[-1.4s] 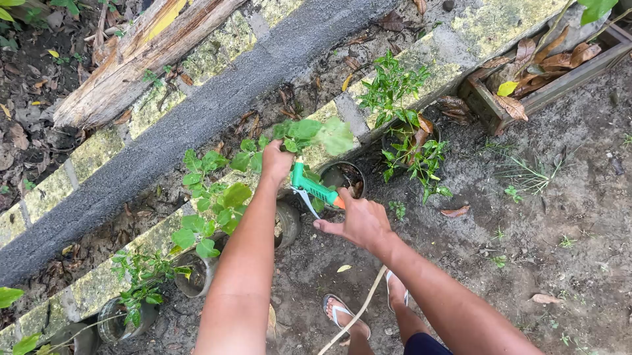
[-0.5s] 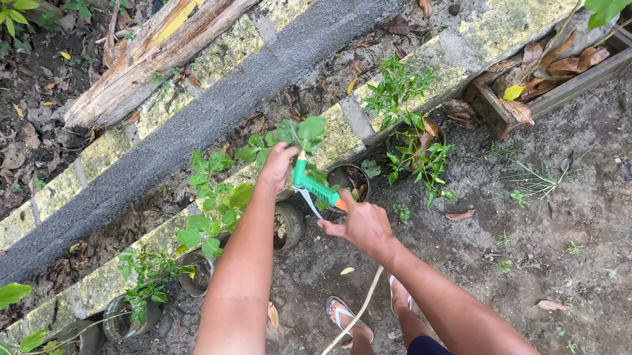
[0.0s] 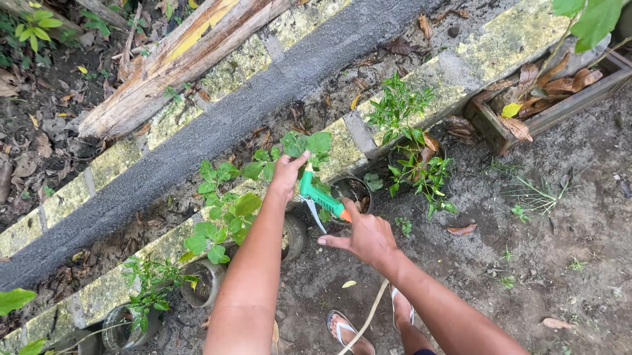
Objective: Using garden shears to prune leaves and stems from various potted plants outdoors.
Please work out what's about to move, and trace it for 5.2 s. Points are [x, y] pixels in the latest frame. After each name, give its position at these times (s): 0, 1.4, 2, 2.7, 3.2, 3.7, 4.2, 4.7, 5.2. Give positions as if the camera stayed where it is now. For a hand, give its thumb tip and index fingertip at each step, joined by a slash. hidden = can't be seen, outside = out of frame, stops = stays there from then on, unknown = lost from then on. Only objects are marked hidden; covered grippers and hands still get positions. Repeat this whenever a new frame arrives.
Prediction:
left hand: [307, 153]/[307, 155] [312, 153]/[307, 141] [313, 148]/[308, 137] [321, 160]/[296, 130] [316, 169]/[299, 139] [306, 162]/[302, 172] [302, 168]/[306, 164] [295, 159]/[296, 151] [296, 155]/[292, 145]
right hand: [321, 243]/[345, 195] [323, 240]/[346, 209] [328, 237]/[350, 201] [333, 239]/[355, 207] [331, 246]/[351, 207] [328, 247]/[352, 217] [327, 247]/[347, 215] stops

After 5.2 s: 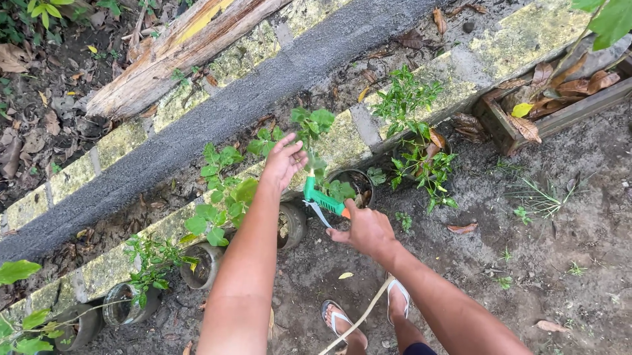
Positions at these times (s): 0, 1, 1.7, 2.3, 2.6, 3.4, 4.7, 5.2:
green and orange hose spray nozzle: [323, 199] [325, 181] [317, 176] [333, 162] [344, 154] [352, 149] [362, 164] [365, 160]
left hand: [299, 145]/[295, 134] [313, 177]/[334, 175] [326, 175]/[330, 174] [326, 162]/[342, 169] [322, 149]/[349, 148] [350, 142]/[366, 150] [378, 140]/[379, 133] [378, 136]/[378, 133]
right hand: [327, 234]/[349, 205] [340, 215]/[349, 185] [353, 202]/[351, 212] [330, 200]/[354, 165] [337, 193]/[367, 158] [366, 165]/[374, 184] [372, 177]/[379, 195] [372, 176]/[380, 192]

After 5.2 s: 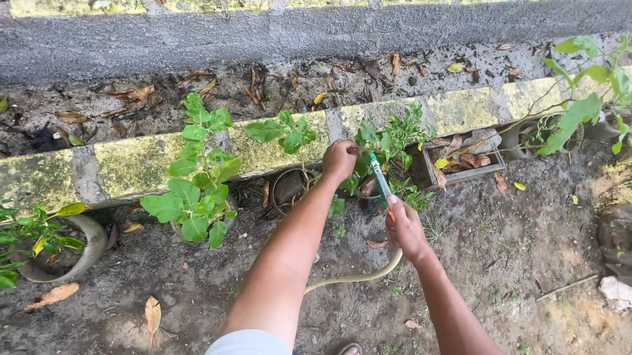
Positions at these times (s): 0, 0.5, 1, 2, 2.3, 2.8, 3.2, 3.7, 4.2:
left hand: [358, 153]/[357, 150] [357, 153]/[358, 148] [351, 152]/[357, 148] [351, 163]/[363, 154] [362, 161]/[364, 156] [359, 157]/[362, 155] [366, 142]/[362, 133] [370, 152]/[365, 149] [372, 156]/[364, 157]
right hand: [393, 199]/[381, 211] [390, 201]/[381, 213] [398, 199]/[386, 210] [383, 206]/[379, 220] [387, 206]/[388, 223] [392, 208]/[392, 228] [394, 211]/[394, 229] [390, 213]/[390, 229] [390, 210]/[389, 226]

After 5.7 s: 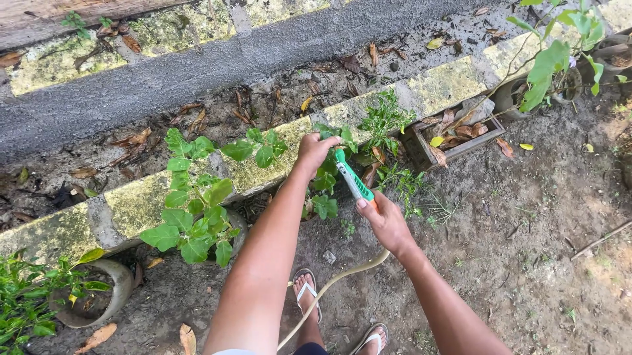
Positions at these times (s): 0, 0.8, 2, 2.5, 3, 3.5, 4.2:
left hand: [338, 140]/[333, 145] [334, 136]/[325, 134] [332, 137]/[330, 142] [328, 140]/[324, 142] [327, 137]/[320, 140] [322, 129]/[322, 128] [311, 135]/[310, 137]

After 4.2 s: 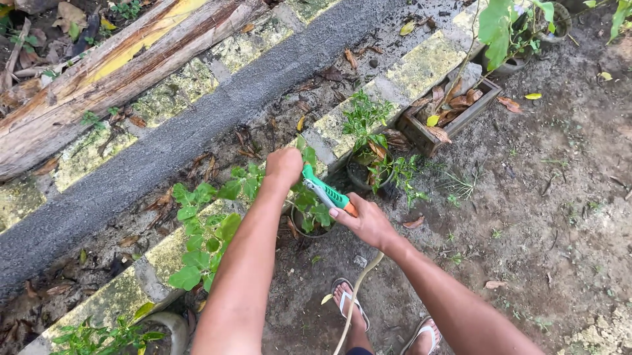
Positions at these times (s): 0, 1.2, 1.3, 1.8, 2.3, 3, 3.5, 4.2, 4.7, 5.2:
left hand: [293, 162]/[294, 164] [300, 171]/[290, 170] [298, 174]/[288, 169] [288, 168]/[288, 166] [286, 163]/[286, 162] [275, 173]/[276, 168] [279, 168]/[279, 167] [255, 200]/[256, 200] [279, 152]/[278, 149] [303, 161]/[309, 152]

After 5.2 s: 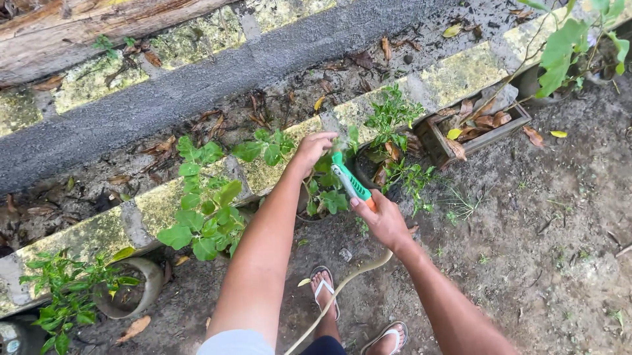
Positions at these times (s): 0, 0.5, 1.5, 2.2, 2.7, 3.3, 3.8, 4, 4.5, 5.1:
green and orange hose spray nozzle: [350, 179] [358, 178] [350, 180] [349, 183] [337, 189] [326, 190] [304, 198] [292, 199] [287, 197] [291, 189]
left hand: [330, 143]/[337, 135] [338, 151]/[345, 144] [338, 142]/[338, 143] [337, 144]/[335, 140] [312, 142]/[296, 128] [316, 154]/[317, 151] [272, 160]/[268, 159] [255, 154]/[244, 150] [260, 148]/[264, 150] [276, 150]/[279, 153]
right hand: [352, 201]/[366, 207] [357, 198]/[371, 208] [351, 202]/[365, 207] [351, 206]/[367, 212] [341, 213]/[361, 214] [330, 215]/[348, 217] [312, 224]/[328, 218] [300, 226]/[318, 220] [293, 223]/[316, 220] [293, 210]/[319, 212]

